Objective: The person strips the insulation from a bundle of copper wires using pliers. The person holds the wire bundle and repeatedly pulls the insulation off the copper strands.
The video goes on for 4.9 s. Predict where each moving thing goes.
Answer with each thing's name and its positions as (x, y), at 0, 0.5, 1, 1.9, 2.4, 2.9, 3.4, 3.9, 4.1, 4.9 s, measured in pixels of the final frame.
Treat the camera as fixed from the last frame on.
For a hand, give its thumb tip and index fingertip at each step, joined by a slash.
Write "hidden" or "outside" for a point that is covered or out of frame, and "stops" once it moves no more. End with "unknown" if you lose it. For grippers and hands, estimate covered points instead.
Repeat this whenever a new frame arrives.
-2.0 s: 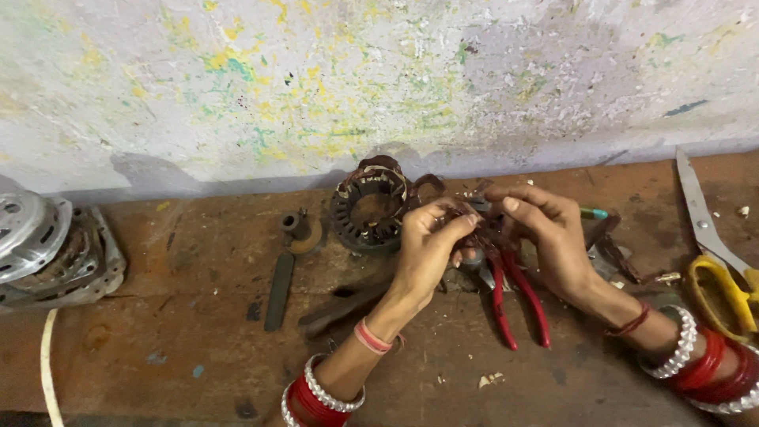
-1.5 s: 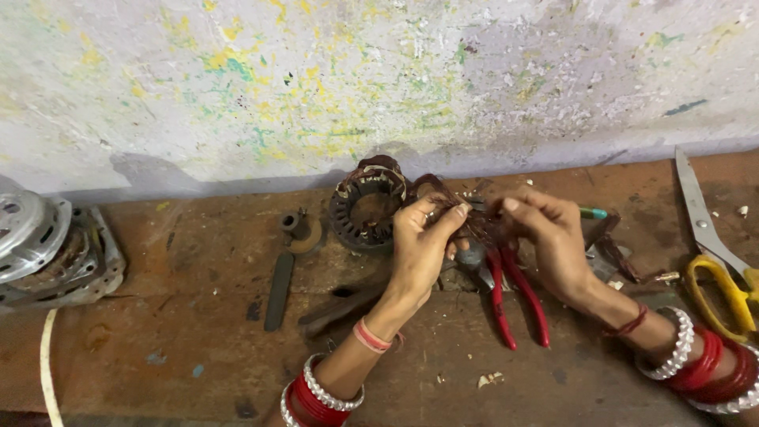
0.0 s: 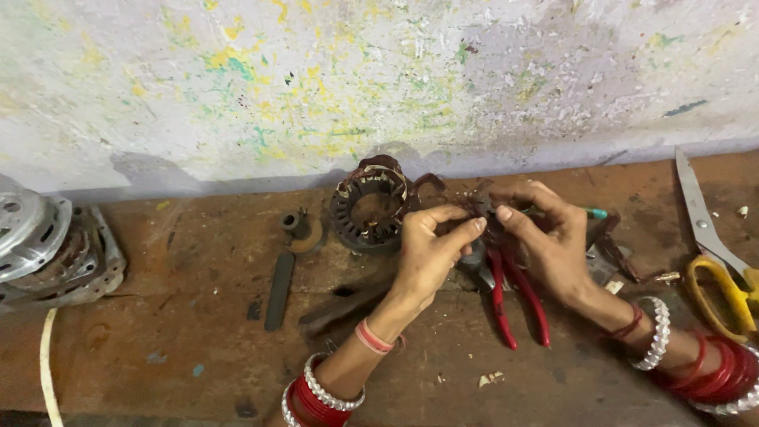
right hand: (502, 216)/(497, 197) (500, 221)/(495, 218) (507, 220)/(495, 198) (498, 217)/(492, 215) (518, 212)/(501, 201) (498, 220)/(495, 216) (510, 220)/(497, 212) (507, 209)/(502, 216) (524, 201)/(510, 193) (521, 208)/(503, 191)

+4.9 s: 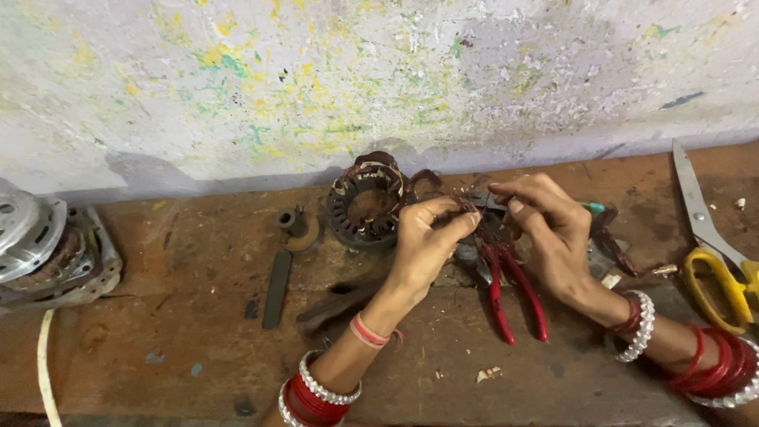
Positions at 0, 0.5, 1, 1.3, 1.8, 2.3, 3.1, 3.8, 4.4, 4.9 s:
right hand: (518, 203)/(501, 186) (520, 199)/(502, 189) (516, 203)/(502, 191) (520, 202)/(510, 196) (515, 204)/(501, 196) (513, 209)/(504, 223) (518, 205)/(504, 196) (512, 213)/(507, 220) (514, 220)/(490, 210) (508, 214)/(501, 192)

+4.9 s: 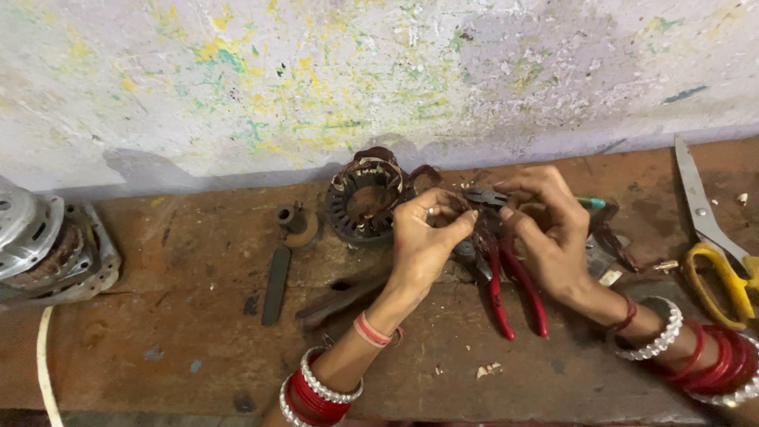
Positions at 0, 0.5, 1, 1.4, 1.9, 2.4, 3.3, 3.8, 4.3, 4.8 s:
right hand: (510, 211)/(503, 189) (512, 208)/(503, 213) (492, 217)/(485, 210) (506, 210)/(499, 206) (501, 213)/(500, 193) (498, 211)/(498, 214) (497, 216)/(499, 208) (500, 209)/(495, 207) (507, 213)/(499, 216) (506, 214)/(499, 170)

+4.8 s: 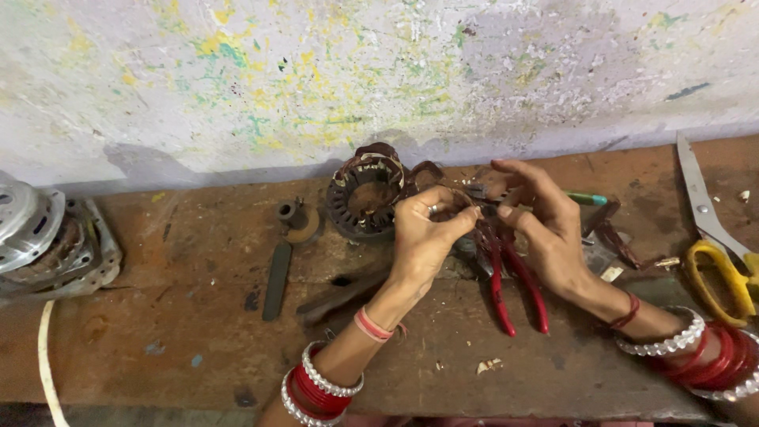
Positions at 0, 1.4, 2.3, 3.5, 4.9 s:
right hand: (507, 211)/(500, 166) (503, 210)/(492, 178) (500, 208)/(494, 197) (501, 209)/(502, 199) (500, 201)/(495, 203)

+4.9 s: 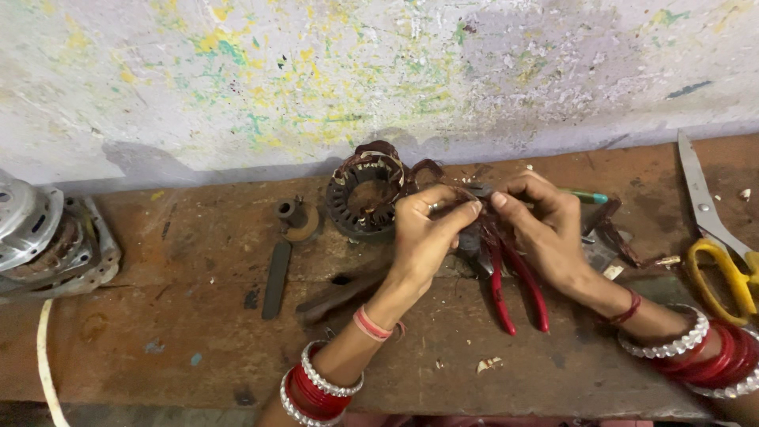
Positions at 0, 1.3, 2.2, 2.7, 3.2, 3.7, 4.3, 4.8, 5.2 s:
left hand: (475, 210)/(476, 207) (487, 222)/(473, 197) (490, 220)/(475, 185) (483, 214)/(467, 185) (488, 207)/(485, 201) (480, 210)/(479, 205) stops
right hand: (500, 200)/(494, 202) (494, 207)/(489, 211) (513, 191)/(493, 201) (494, 201)/(491, 206) (505, 189)/(493, 184) (498, 198)/(486, 174) (497, 198)/(490, 183) (501, 197)/(505, 198) (501, 202)/(496, 189)

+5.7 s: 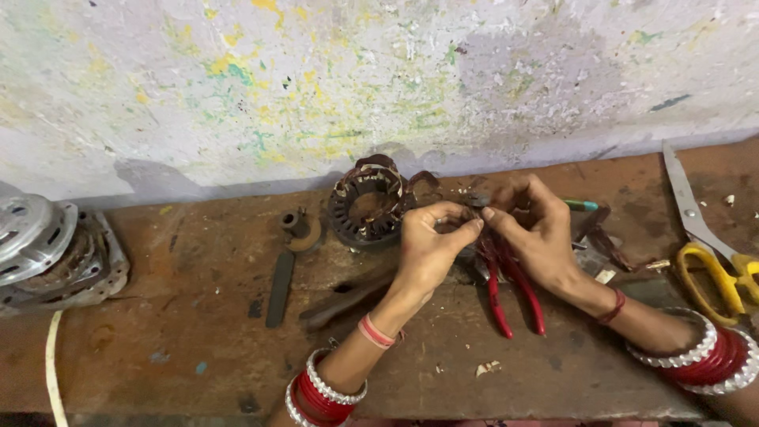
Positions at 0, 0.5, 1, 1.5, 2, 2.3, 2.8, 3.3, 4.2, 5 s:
left hand: (480, 224)/(480, 219) (473, 220)/(476, 216) (470, 221)/(473, 219) (478, 227)/(473, 216) (484, 232)/(467, 212) (492, 236)/(489, 227) (482, 228)/(481, 219) (477, 216)/(478, 217) (473, 217)/(474, 213) (471, 213)/(471, 217)
right hand: (492, 211)/(499, 206) (499, 206)/(495, 208) (492, 218)/(486, 204) (490, 218)/(483, 212) (485, 217)/(482, 218) (493, 204)/(494, 223) (489, 209)/(484, 214) (495, 201)/(486, 205) stops

